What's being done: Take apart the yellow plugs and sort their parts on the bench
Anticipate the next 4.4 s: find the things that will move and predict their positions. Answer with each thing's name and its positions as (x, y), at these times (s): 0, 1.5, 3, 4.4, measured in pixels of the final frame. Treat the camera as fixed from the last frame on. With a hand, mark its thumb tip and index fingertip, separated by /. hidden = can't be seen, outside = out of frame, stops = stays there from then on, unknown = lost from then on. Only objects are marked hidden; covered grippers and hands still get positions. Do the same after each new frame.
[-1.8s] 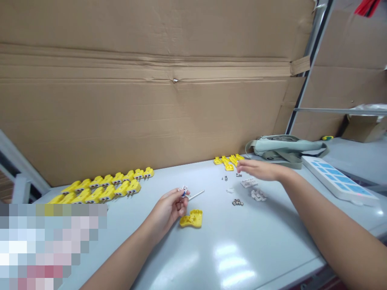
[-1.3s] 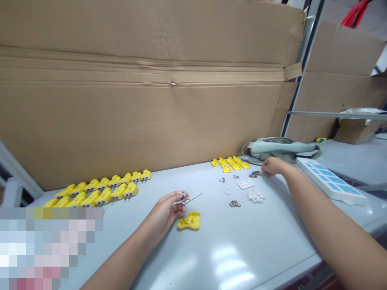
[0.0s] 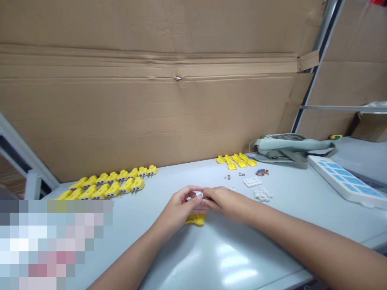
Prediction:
yellow plug half shell: (196, 219) (196, 219) (196, 219) (201, 212)
left hand: (205, 197)/(204, 192) (191, 190)/(195, 193) (201, 198)/(202, 202) (205, 219)/(209, 211)
right hand: (201, 203)/(207, 208) (245, 166)/(246, 170) (209, 206)/(203, 199) (210, 224)/(205, 229)

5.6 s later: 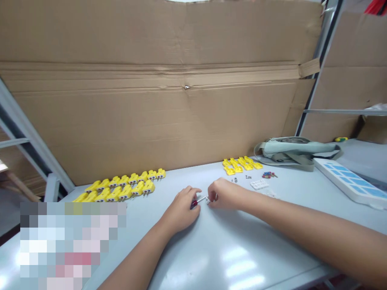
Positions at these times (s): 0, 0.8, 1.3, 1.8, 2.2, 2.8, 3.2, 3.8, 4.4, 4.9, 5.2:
screwdriver with purple and red handle: (197, 203) (196, 203) (197, 203) (197, 202) (197, 202) (196, 203) (194, 204) (179, 221) (221, 177) (215, 187) (215, 194)
white plastic plug insert: (208, 200) (277, 191) (279, 196) hidden hidden hidden hidden hidden hidden hidden hidden
yellow plug with metal pins: (161, 173) (161, 173) (161, 173) (161, 173) (161, 173) (161, 173) (161, 173) (170, 174) (209, 205) (217, 212) (218, 212)
left hand: (197, 206)/(204, 195) (199, 204)/(203, 201) (198, 204)/(203, 202) (198, 204)/(203, 202) (198, 204)/(203, 202) (198, 204)/(203, 201) (174, 186)/(176, 180) (170, 178)/(175, 176) (208, 217)/(211, 205) (212, 226)/(215, 216) (216, 224)/(216, 219)
right hand: (211, 207)/(211, 208) (281, 191)/(283, 195) (284, 198)/(282, 194) (286, 198)/(270, 189) (284, 204)/(268, 191) (279, 203)/(269, 194) (260, 193)/(254, 183) (189, 217)/(188, 225) (222, 169)/(220, 160) (216, 186)/(212, 172) (209, 184)/(215, 184)

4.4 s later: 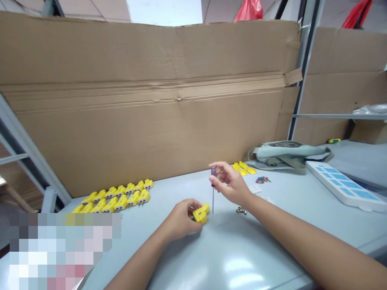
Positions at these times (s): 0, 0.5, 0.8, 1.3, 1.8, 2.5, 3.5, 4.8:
screwdriver with purple and red handle: (213, 184) (206, 195) (206, 202) (209, 193) (208, 194) (205, 192) (202, 193) (205, 180)
yellow plug with metal pins: (201, 213) (208, 220) (209, 220) (211, 222) (210, 222) (209, 222) (208, 221) (210, 223)
left hand: (200, 225)/(204, 213) (204, 234)/(207, 225) (208, 232)/(208, 227) (214, 234)/(211, 224) (214, 233)/(212, 224) (214, 233)/(213, 225) (211, 230)/(212, 220) (208, 221)/(211, 217)
right hand: (211, 178)/(210, 168) (204, 194)/(201, 181) (196, 193)/(203, 193) (208, 175)/(207, 191) (202, 187)/(209, 193) (202, 187)/(192, 191) (199, 211)/(198, 202) (203, 192)/(203, 194)

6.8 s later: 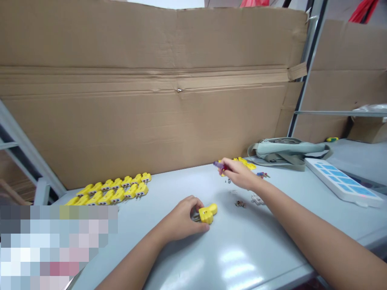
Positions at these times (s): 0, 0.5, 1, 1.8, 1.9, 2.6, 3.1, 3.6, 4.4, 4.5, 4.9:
screwdriver with purple and red handle: (223, 167) (210, 208) (212, 184) (210, 164) (209, 165) (211, 167) (211, 165) (198, 162) (206, 186) stops
yellow plug with metal pins: (207, 213) (206, 214) (203, 212) (197, 209) (196, 210) (196, 210) (196, 210) (200, 215) (205, 217) stops
yellow plug cover: hidden hidden (204, 185) hidden hidden (212, 170) (212, 168) (212, 168) stops
left hand: (208, 228)/(205, 215) (209, 226)/(203, 221) (204, 223)/(198, 220) (198, 220)/(190, 214) (198, 220)/(190, 214) (199, 220)/(191, 213) (199, 220)/(190, 213) (197, 225)/(198, 211) (210, 227)/(208, 216) stops
right hand: (224, 172)/(219, 173) (208, 224)/(208, 214) (206, 196)/(202, 189) (206, 169)/(210, 165) (207, 171)/(212, 167) (211, 169)/(212, 166) (211, 167)/(214, 163) (197, 165)/(195, 165) (206, 186)/(204, 174) stops

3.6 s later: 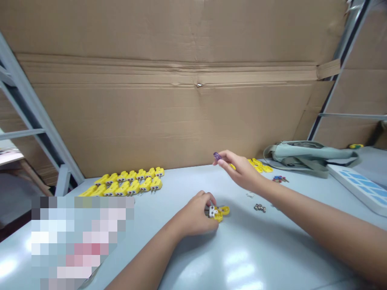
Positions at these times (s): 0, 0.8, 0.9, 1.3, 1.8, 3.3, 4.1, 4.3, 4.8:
screwdriver with purple and red handle: (220, 159) (229, 184) (229, 185) (230, 185) (229, 191) (229, 185) (230, 188) (226, 191) (224, 190)
yellow plug with metal pins: (218, 213) (226, 215) (227, 215) (228, 216) (228, 215) (228, 216) (229, 216) (230, 217) (231, 221)
left hand: (216, 223)/(216, 209) (231, 226)/(227, 215) (231, 226)/(227, 215) (232, 226)/(228, 217) (234, 226)/(229, 217) (231, 230)/(226, 215) (229, 227)/(232, 213) stops
right hand: (219, 161)/(216, 161) (229, 184)/(227, 172) (229, 185)/(226, 172) (229, 186)/(226, 173) (222, 182)/(228, 181) (232, 175)/(219, 185) (223, 199)/(228, 198) (223, 200)/(227, 203) (225, 201)/(223, 209)

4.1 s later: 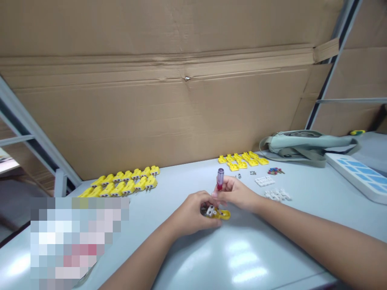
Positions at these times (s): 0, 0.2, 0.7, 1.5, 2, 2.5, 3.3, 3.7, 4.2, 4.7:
screwdriver with purple and red handle: (220, 185) (216, 188) (213, 187) (212, 176) (208, 196) (229, 165) (227, 162) (221, 177) (220, 182) (220, 185)
left hand: (220, 224)/(223, 210) (220, 224)/(222, 211) (220, 223)/(223, 213) (219, 213)/(222, 215) (216, 201)/(211, 204) (213, 195)/(212, 193) (219, 223)/(224, 207) (220, 222)/(224, 211) stops
right hand: (212, 197)/(218, 195) (212, 197)/(218, 200) (214, 198)/(213, 207) (216, 187)/(212, 193) (217, 206)/(212, 202) (234, 172)/(232, 174) (227, 167)/(224, 170) (217, 185)/(218, 186) (216, 192)/(215, 189) (214, 195)/(212, 169)

